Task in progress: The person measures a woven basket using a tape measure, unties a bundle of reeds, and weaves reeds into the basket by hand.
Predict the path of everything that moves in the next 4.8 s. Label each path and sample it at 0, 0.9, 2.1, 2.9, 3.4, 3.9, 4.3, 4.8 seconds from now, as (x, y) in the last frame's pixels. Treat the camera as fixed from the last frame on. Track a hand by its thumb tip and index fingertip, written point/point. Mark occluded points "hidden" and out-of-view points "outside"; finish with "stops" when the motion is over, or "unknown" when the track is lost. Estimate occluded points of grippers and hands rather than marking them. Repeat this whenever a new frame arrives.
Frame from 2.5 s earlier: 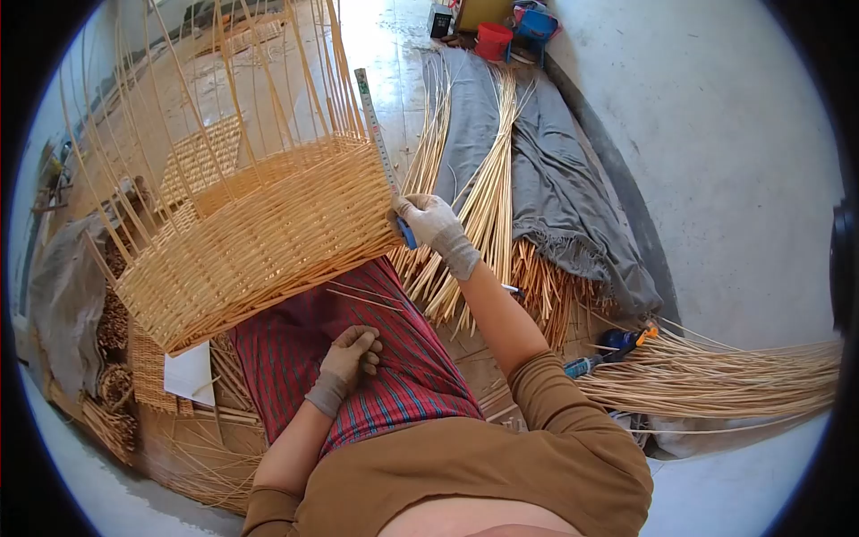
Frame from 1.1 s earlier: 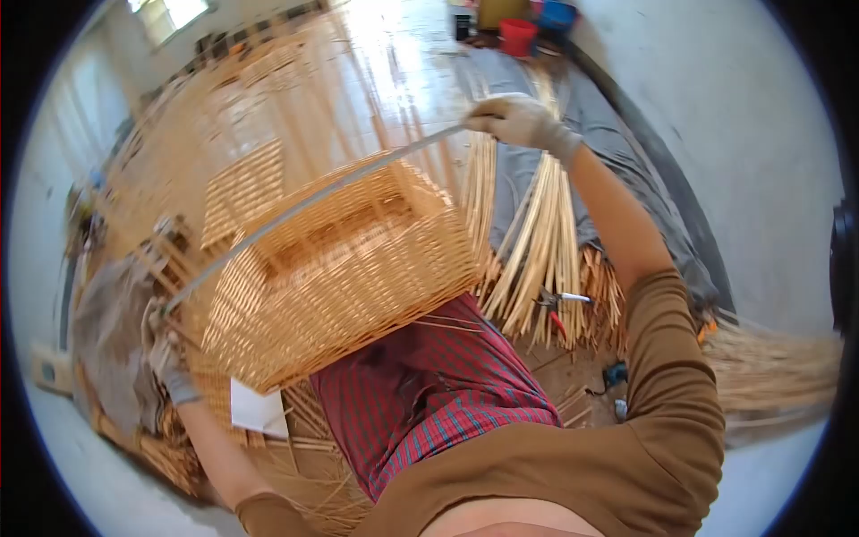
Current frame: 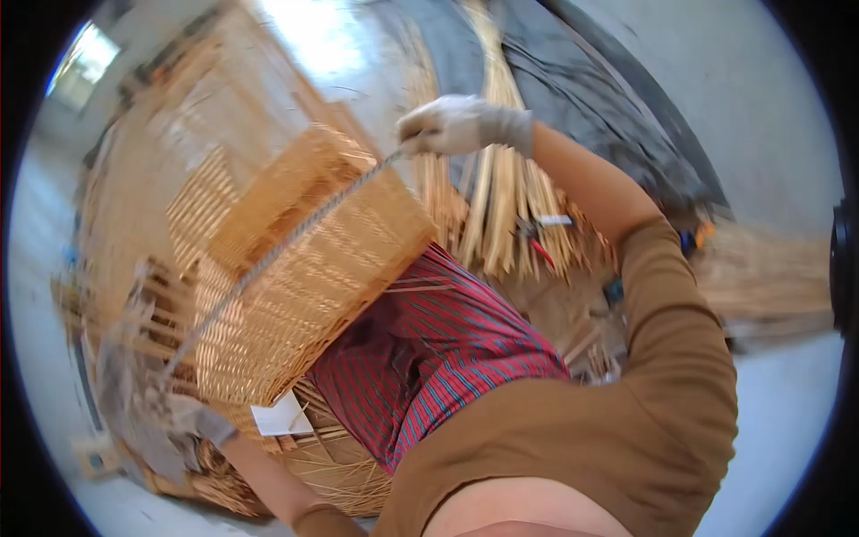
woven wicker basket: (309, 268) (301, 251) (316, 220) (316, 241) stops
tape measure: (268, 258) (506, 322) (506, 322) hidden hidden hidden hidden hidden
bundle of pale reeds: (502, 161) (502, 161) (503, 93) (597, 64) outside hidden (540, 296) (519, 281)
white binding string: hidden hidden hidden hidden hidden hidden (504, 240) (505, 257)
red-handled cutters: (536, 244) (522, 229) hidden (559, 321) stops
small silver knife: (553, 220) (555, 223) hidden (549, 343) stops
left hand: (159, 382)/(149, 378) (269, 277)/(233, 264) (268, 252)/(243, 232) (474, 112)/(413, 60) outside unknown
right hand: (408, 158)/(410, 152) (532, 236)/(529, 223) (493, 135)/(531, 119) (556, 121)/(561, 96) (568, 77)/outside (293, 488)/(150, 431) (480, 395)/(468, 389) (505, 276)/(525, 258)

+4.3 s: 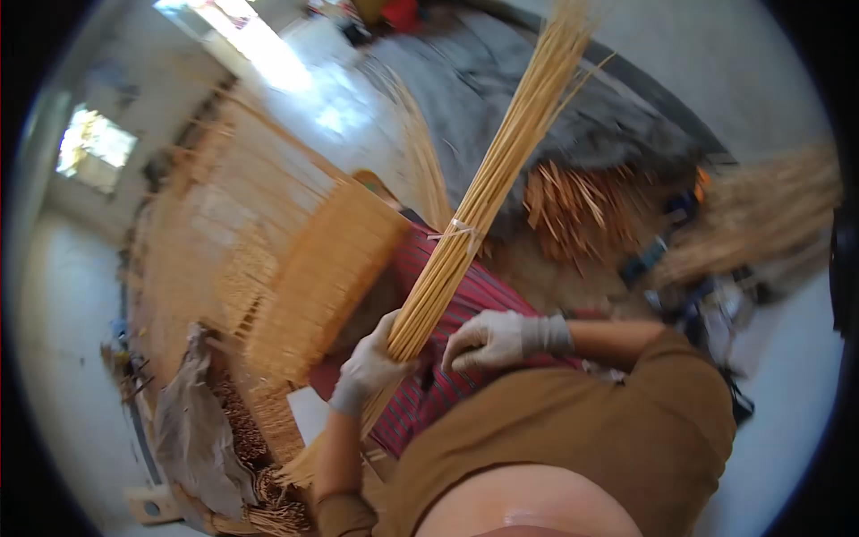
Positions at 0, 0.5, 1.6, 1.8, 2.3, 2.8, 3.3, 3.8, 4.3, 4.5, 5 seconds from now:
bundle of pale reeds: (454, 248) (475, 290) (480, 279) (476, 284) (475, 288) (451, 298) (431, 326) (411, 382) (415, 373) (428, 312) (428, 312)
white binding string: (462, 230) (482, 250) (489, 243) (480, 243) (475, 248) hidden hidden hidden hidden hidden hidden
single pale reed: hidden hidden hidden hidden hidden hidden hidden (350, 368) (334, 338) (334, 257) (332, 252)
left hand: (417, 358)/(401, 312) (458, 352)/(441, 326) (459, 351)/(438, 320) (458, 353)/(434, 322) (458, 348)/(434, 321) (418, 322)/(404, 308) (386, 348)/(363, 338) (339, 403)/(334, 397) (300, 414)/(298, 412) (282, 362)/(288, 360) (322, 287)/(332, 291)
right hand: (455, 361)/(446, 358) (484, 265)/(501, 247) (501, 201)/(495, 193) (476, 221)/(475, 219) (487, 195)/(496, 189) (584, 291)/(586, 280) (418, 290)/(408, 283) (400, 335)/(387, 336) (397, 343)/(393, 340) (379, 333)/(377, 334) (327, 267)/(310, 239)

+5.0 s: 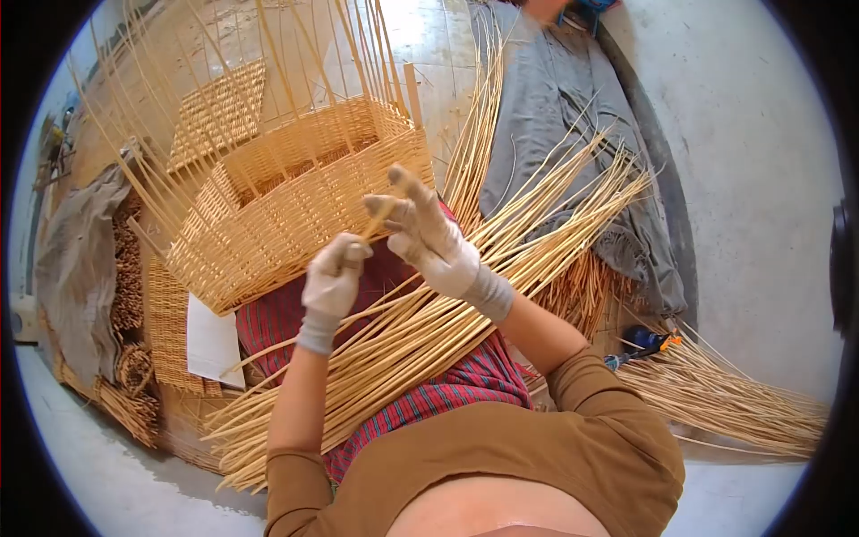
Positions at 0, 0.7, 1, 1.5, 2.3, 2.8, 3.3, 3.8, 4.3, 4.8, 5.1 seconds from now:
single pale reed: (389, 205) (496, 91) (475, 109) (482, 51) (503, 78) (480, 100) stops
single pale reed: hidden hidden hidden hidden (421, 266) (409, 281) (466, 140) (472, 106) (466, 86) (324, 42) (469, 62)
left hand: (352, 242)/(358, 251) (344, 184)/(314, 148) (314, 193)/(294, 160) (366, 147)/(361, 159) (375, 125)/(357, 154) (346, 279)/(345, 250) (319, 238)/(321, 235) (295, 209)/(272, 176) (335, 168)/(328, 172) (320, 146)/(326, 172) (331, 153)/(327, 173)
right hand: (395, 239)/(394, 185) (504, 98)/(503, 94) (466, 117)/(464, 112) (421, 84)/(426, 79) (475, 92)/(460, 98) (397, 284)/(395, 275) (392, 194)/(387, 170) (460, 103)/(465, 101) (440, 97)/(444, 96) (280, 26)/(286, 6) (428, 79)/(422, 79)

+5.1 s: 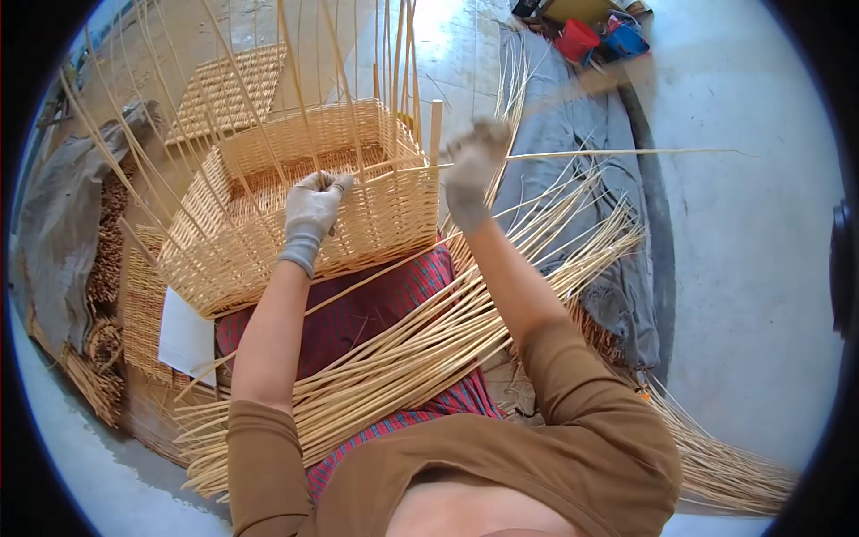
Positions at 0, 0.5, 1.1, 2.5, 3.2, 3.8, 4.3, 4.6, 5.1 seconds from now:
woven wicker basket: (306, 208) (305, 212) (317, 200) (326, 199) (303, 195) (294, 215) (286, 210) (287, 208) (294, 198)
single pale reed: (517, 114) (448, 108) (427, 75) (298, 237) (435, 37) hidden hidden hidden hidden
single pale reed: (383, 273) (383, 273) (383, 273) (383, 273) (434, 243) (494, 210) (487, 167) (471, 137) (363, 116)
left hand: (348, 176)/(340, 196) (340, 159)/(338, 174) (412, 156)/(405, 178) (404, 160)/(378, 125) (439, 185)/(437, 135) (282, 282)/(289, 273) (275, 227)/(249, 190) (294, 201)/(256, 159) (316, 172)/(310, 184)
right hand: (471, 123)/(464, 120) (435, 131)/(424, 133) (433, 84)/(437, 73) (417, 151)/(427, 114) (421, 133)/(435, 127) (423, 226)/(407, 219) (416, 173)/(419, 168) (399, 160)/(403, 155) (345, 116)/(346, 96)

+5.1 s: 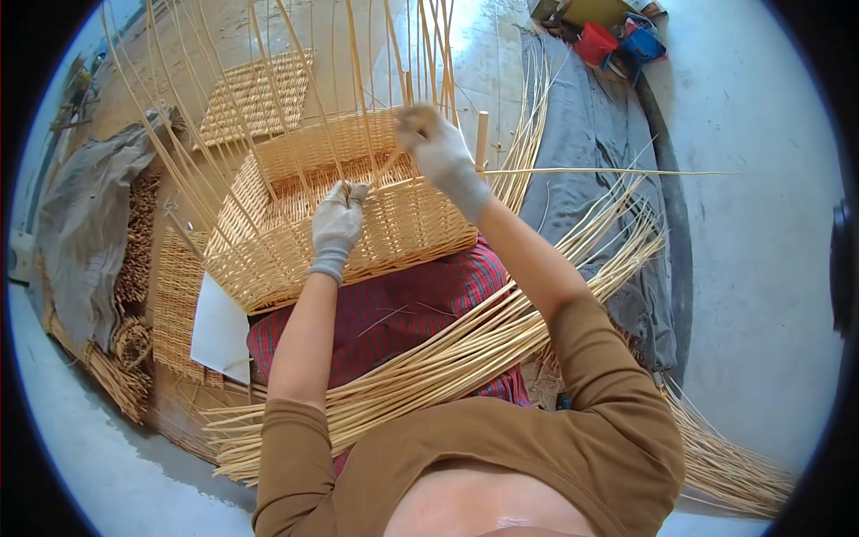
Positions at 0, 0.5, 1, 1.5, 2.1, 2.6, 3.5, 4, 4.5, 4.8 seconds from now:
woven wicker basket: (342, 208) (347, 205) (359, 201) (358, 211) (342, 243) (342, 243) (314, 206) (307, 213) (328, 205) (342, 207)
single pale reed: (409, 134) (516, 139) (476, 137) (577, 168) stops
single pale reed: hidden hidden hidden hidden (414, 291) (490, 162) (495, 140) (371, 123) (509, 113) (423, 145)
left hand: (364, 184)/(356, 194) (370, 167)/(357, 182) (429, 166)/(424, 179) (426, 163)/(416, 166) (295, 364)/(298, 354) (289, 245)/(280, 227) (335, 192)/(311, 180) (323, 186)/(328, 199) (334, 184)/(330, 200) (347, 186)/(332, 193)
right hand: (394, 134)/(394, 115) (471, 151)/(462, 149) (478, 128)/(485, 110) (489, 173)/(489, 165) (468, 266)/(462, 264) (429, 168)/(431, 158) (419, 163)/(423, 158) (349, 124)/(349, 108) (440, 139)/(416, 147) (465, 149)/(450, 155)

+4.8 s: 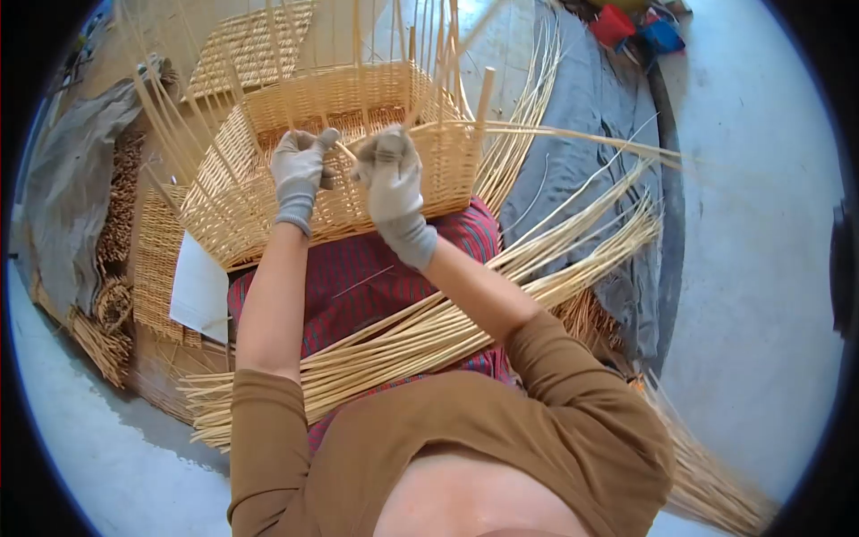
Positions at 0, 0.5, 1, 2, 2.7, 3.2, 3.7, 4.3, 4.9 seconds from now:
woven wicker basket: (329, 161) (334, 158) (338, 157) (381, 153) (376, 154) (338, 158) (325, 181) (315, 172) (313, 170)
single pale reed: (423, 101) (383, 23) (551, 95) (560, 101) (401, 140) (497, 48) hidden hidden hidden
single pale reed: hidden hidden hidden hidden hidden hidden (382, 274) (285, 87) (323, 61)
left hand: (336, 139)/(320, 146) (384, 115)/(382, 133) (407, 110)/(383, 116) (468, 113)/(457, 92) (398, 104)/(399, 98) (540, 97)/(534, 62) (329, 305)/(324, 301) (279, 186)/(258, 144) (286, 176)/(268, 152)
right hand: (468, 109)/(451, 114) (396, 30)/outside (484, 117)/(480, 116) (569, 94)/(572, 88) (475, 95)/(482, 77) (456, 93)/(470, 91) (361, 289)/(358, 290) (273, 94)/(274, 122) (315, 53)/(304, 81)

